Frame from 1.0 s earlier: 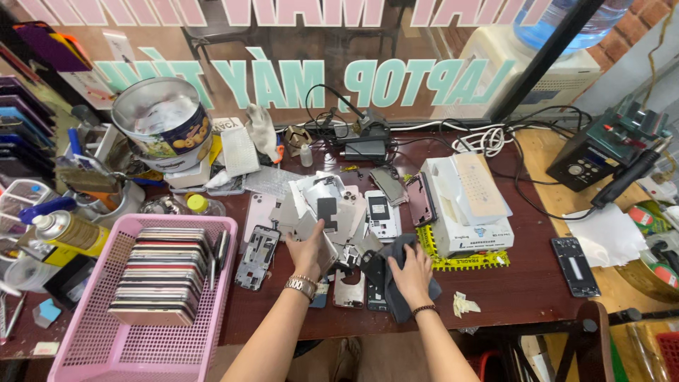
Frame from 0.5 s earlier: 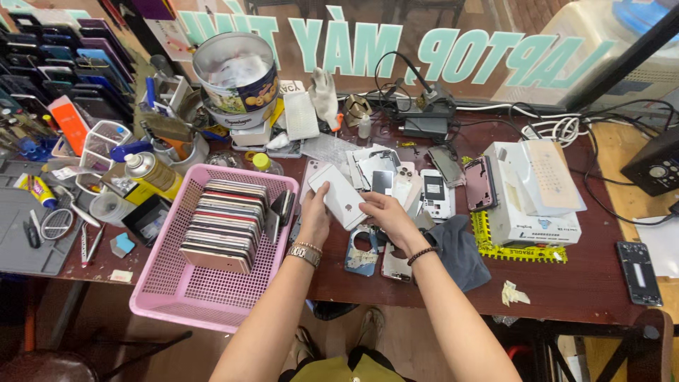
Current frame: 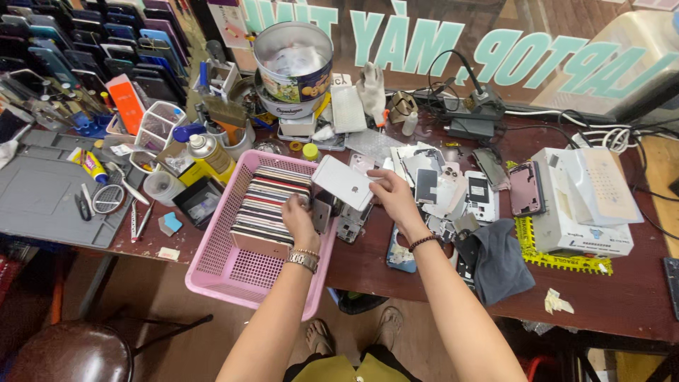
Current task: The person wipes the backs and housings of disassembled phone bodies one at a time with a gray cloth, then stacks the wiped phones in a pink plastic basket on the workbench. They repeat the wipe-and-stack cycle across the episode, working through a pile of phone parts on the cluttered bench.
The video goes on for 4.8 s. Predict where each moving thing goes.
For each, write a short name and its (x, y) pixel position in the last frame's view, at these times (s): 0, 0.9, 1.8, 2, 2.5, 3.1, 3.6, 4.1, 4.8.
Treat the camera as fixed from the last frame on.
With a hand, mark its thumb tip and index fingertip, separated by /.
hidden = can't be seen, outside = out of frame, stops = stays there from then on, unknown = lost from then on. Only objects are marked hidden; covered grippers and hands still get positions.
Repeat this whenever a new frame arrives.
silver-white phone body: (343, 181) (288, 176) hidden hidden hidden hidden hidden hidden hidden
rose-pink phone body: hidden hidden hidden hidden hidden (446, 189) (437, 197) (470, 192) (432, 178)
red sticker: hidden hidden hidden hidden (447, 206) (447, 206) (432, 209) (466, 212) (452, 191)
pale gold phone back panel: (449, 187) (449, 187) (449, 187) (449, 187) (449, 187) (433, 201) (439, 193) (453, 188) (474, 205)
black phone back panel with ring: hidden hidden hidden hidden (461, 185) (433, 179) (436, 170) stops
left hand: (297, 193)/(301, 191) (312, 202)/(309, 204) (417, 223)/(408, 220) (417, 220)/(410, 219) (415, 207)/(407, 212) (405, 203)/(385, 192) (413, 224)/(414, 211) (435, 199)/(433, 195) (426, 180)/(426, 180)
right hand: (368, 187)/(364, 177) (333, 182)/(335, 169) (436, 244)/(435, 255) (434, 237)/(435, 245) (418, 234)/(427, 226) (436, 215)/(439, 217) (433, 203)/(431, 211) (482, 211)/(477, 212) (474, 195)/(472, 189)

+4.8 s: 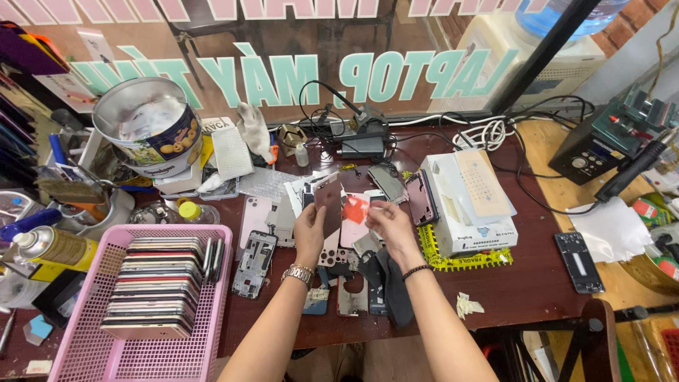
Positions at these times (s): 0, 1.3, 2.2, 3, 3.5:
gray cloth: (396, 289) (362, 216) (328, 258) (345, 233) (343, 220)
rose-pink phone body: (329, 204) (355, 255) hidden (300, 229) (313, 226)
red sticker: (354, 211) (348, 178) stops
left hand: (323, 208)/(325, 207) (346, 240)/(352, 234) (308, 203)/(332, 211) (254, 226)/(295, 210) (271, 231)/(301, 213)
right hand: (374, 210)/(375, 204) (367, 208)/(370, 195) (324, 246)/(332, 220) (348, 251)/(348, 222) (352, 242)/(350, 211)

